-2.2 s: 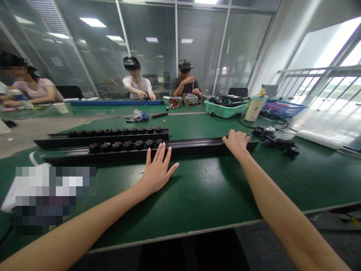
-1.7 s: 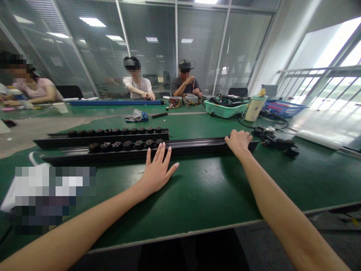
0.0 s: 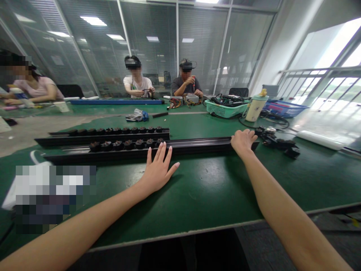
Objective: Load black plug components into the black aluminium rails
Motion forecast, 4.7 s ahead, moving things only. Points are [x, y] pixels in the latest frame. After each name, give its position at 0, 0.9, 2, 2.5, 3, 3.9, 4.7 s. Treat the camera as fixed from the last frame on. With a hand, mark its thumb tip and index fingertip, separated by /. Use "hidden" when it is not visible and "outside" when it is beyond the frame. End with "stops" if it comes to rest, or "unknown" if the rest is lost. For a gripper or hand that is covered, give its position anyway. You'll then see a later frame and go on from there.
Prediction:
black plug component: hidden hidden hidden hidden [252, 135] [262, 138] hidden
right hand: [234, 135]/[237, 137] [237, 136]/[240, 137] [240, 137]/[243, 137] [244, 136]/[249, 137] [250, 136]/[253, 137] [259, 137]/[267, 138] [237, 131]/[241, 127]

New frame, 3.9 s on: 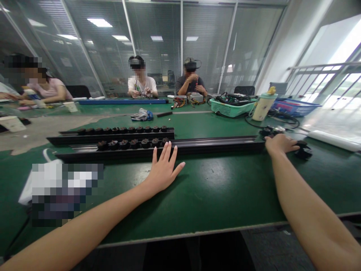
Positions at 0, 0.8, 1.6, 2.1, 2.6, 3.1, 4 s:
right hand: [267, 137]/[276, 138] [245, 130]/[249, 126] [161, 144]/[160, 144] [162, 143]/[161, 144] [165, 144]/[164, 145] [165, 144]/[164, 145] [169, 143]/[168, 144]

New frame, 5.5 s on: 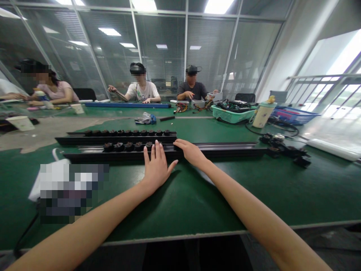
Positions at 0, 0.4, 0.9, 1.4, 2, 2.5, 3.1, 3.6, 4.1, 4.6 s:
right hand: [186, 149]/[172, 144] [179, 147]/[172, 145] [177, 147]/[172, 146] [177, 147]/[171, 145] [181, 147]/[175, 146] stops

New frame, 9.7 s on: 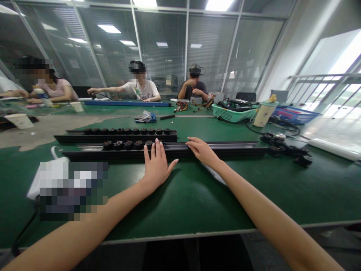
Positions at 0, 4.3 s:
right hand: [191, 146]/[183, 145] [192, 142]/[191, 138]

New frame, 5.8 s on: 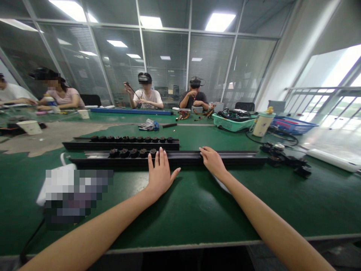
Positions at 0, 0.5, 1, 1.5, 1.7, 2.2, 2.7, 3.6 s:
black plug component: [202, 153] [205, 153] [206, 153] [209, 153] [210, 154] [211, 154] stops
right hand: [202, 153]/[197, 149] [204, 153]/[200, 149] [206, 153]/[202, 149] [208, 152]/[204, 149] [209, 152]/[205, 149] [210, 152]/[205, 150] [210, 152]/[205, 150] [211, 152]/[210, 149]

